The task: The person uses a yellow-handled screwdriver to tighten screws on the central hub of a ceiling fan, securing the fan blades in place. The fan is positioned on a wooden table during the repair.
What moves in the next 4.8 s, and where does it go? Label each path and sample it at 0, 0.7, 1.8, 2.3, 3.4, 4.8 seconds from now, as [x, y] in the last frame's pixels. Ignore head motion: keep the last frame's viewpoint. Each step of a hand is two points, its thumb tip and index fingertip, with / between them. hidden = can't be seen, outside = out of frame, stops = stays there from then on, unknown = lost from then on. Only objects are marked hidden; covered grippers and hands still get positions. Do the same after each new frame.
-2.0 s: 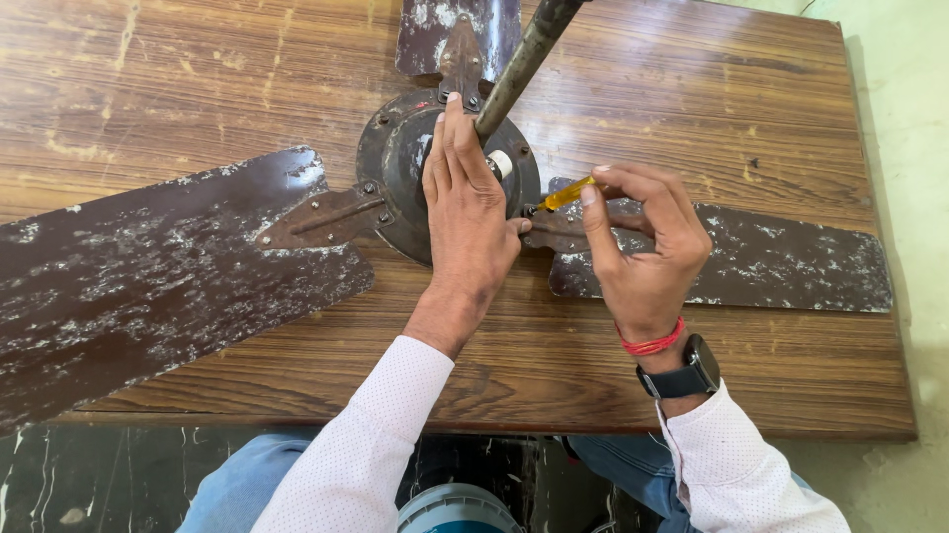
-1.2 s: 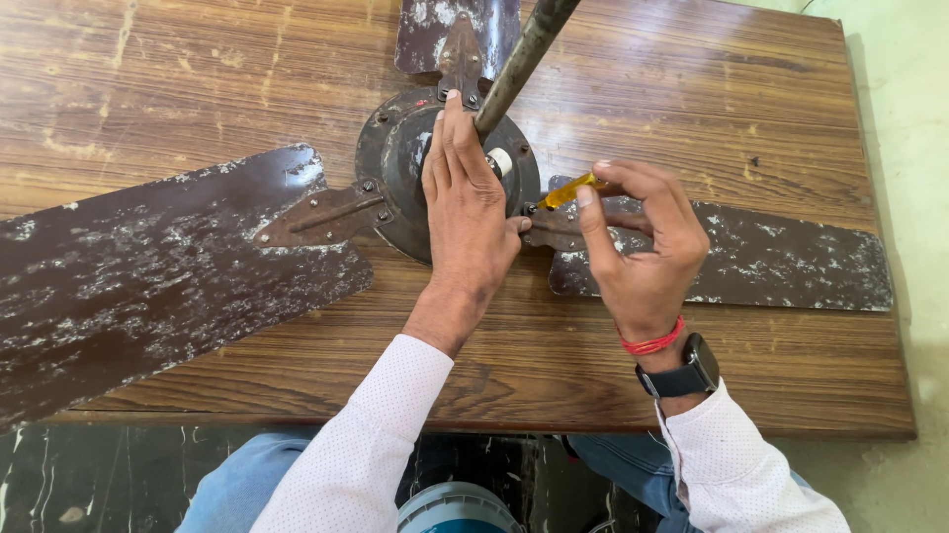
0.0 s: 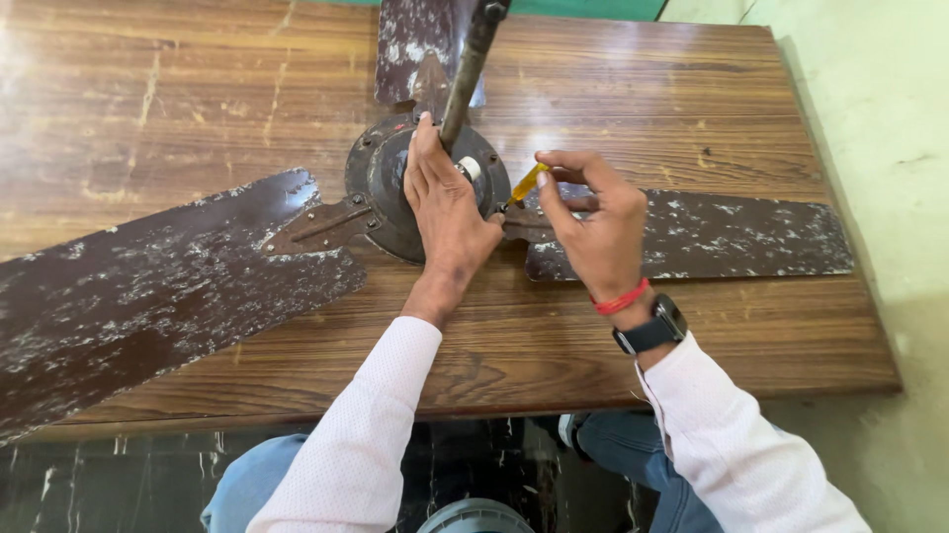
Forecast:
left hand: [501, 213]/[433, 120] [504, 210]/[437, 120] [506, 202]/[448, 125] [501, 201]/[446, 124] [492, 195]/[448, 123] [491, 195]/[447, 123]

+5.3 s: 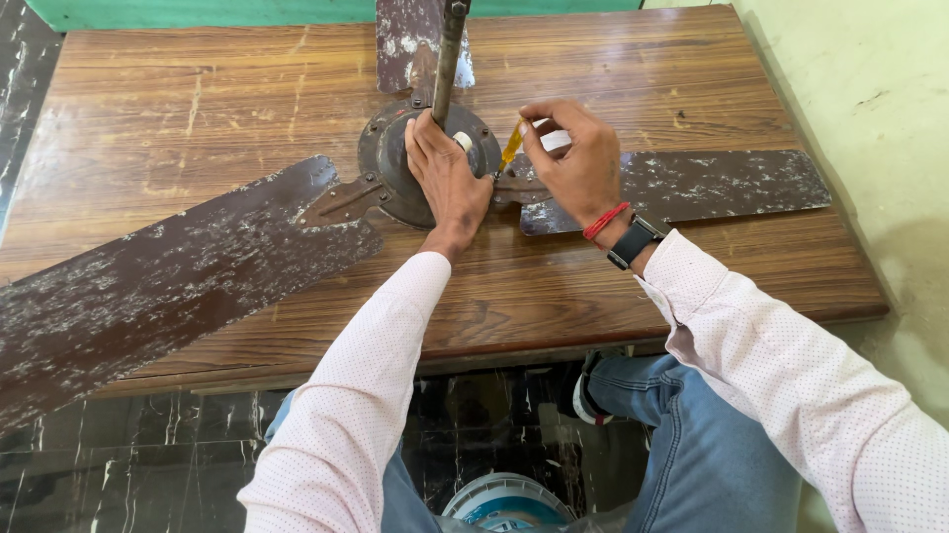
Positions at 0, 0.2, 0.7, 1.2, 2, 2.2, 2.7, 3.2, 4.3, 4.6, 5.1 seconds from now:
left hand: [481, 174]/[436, 109] [481, 174]/[436, 110] [482, 173]/[436, 110] [484, 174]/[436, 109] [484, 174]/[438, 109] [485, 174]/[438, 110] [489, 167]/[433, 104] [492, 179]/[432, 121] [492, 198]/[434, 125] [486, 194]/[432, 123] [491, 188]/[429, 126]
right hand: [524, 124]/[521, 112] [521, 125]/[519, 116] [521, 125]/[520, 113] [521, 125]/[520, 111] [526, 124]/[521, 110] [520, 129]/[521, 111] [519, 131]/[531, 99] [523, 149]/[542, 101] [526, 170]/[553, 121] [521, 169]/[541, 126] [516, 160]/[526, 127]

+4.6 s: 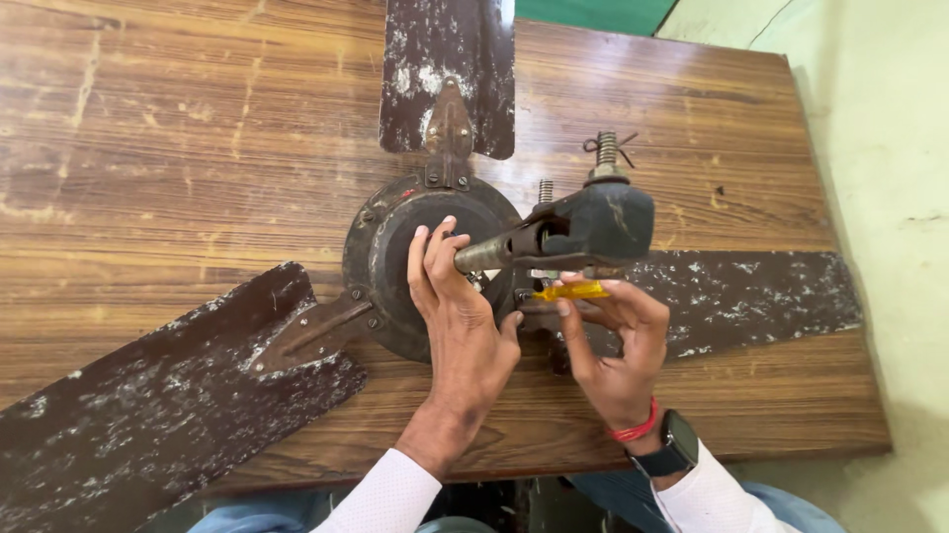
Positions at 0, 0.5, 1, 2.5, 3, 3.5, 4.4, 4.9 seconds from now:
right hand: [564, 309]/[608, 283] [565, 310]/[593, 290] [564, 310]/[588, 290] [572, 305]/[592, 293] [574, 305]/[594, 291] [575, 307]/[598, 288] [569, 306]/[591, 292] [568, 305]/[591, 290]

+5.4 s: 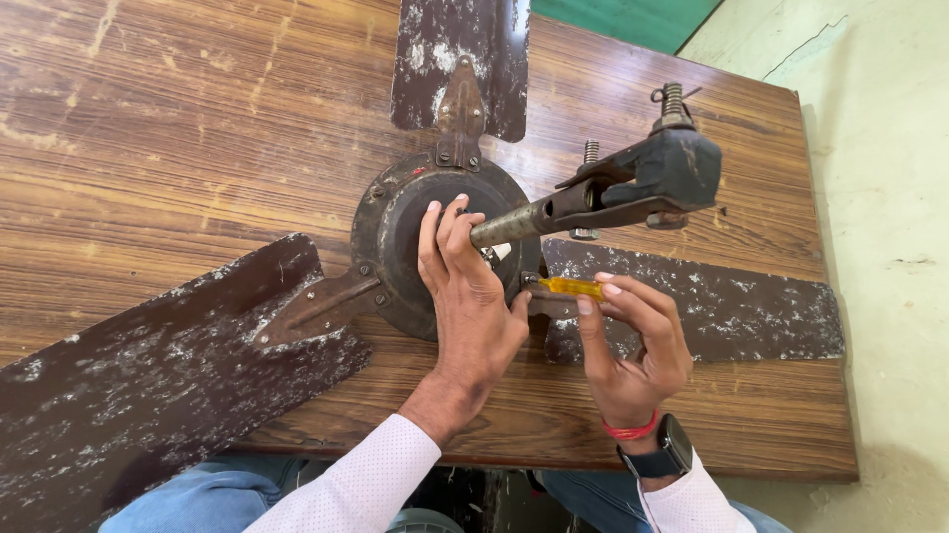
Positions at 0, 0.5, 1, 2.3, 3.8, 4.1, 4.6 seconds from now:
yellow-handled screwdriver: [571, 287] [572, 287] [571, 287] [572, 285] [585, 281] [596, 274] [580, 280]
right hand: [586, 299]/[612, 286] [584, 298]/[607, 285] [583, 297]/[609, 284] [580, 299]/[610, 281] [603, 293]/[624, 274] [584, 295]/[561, 272] [536, 299]/[537, 274]

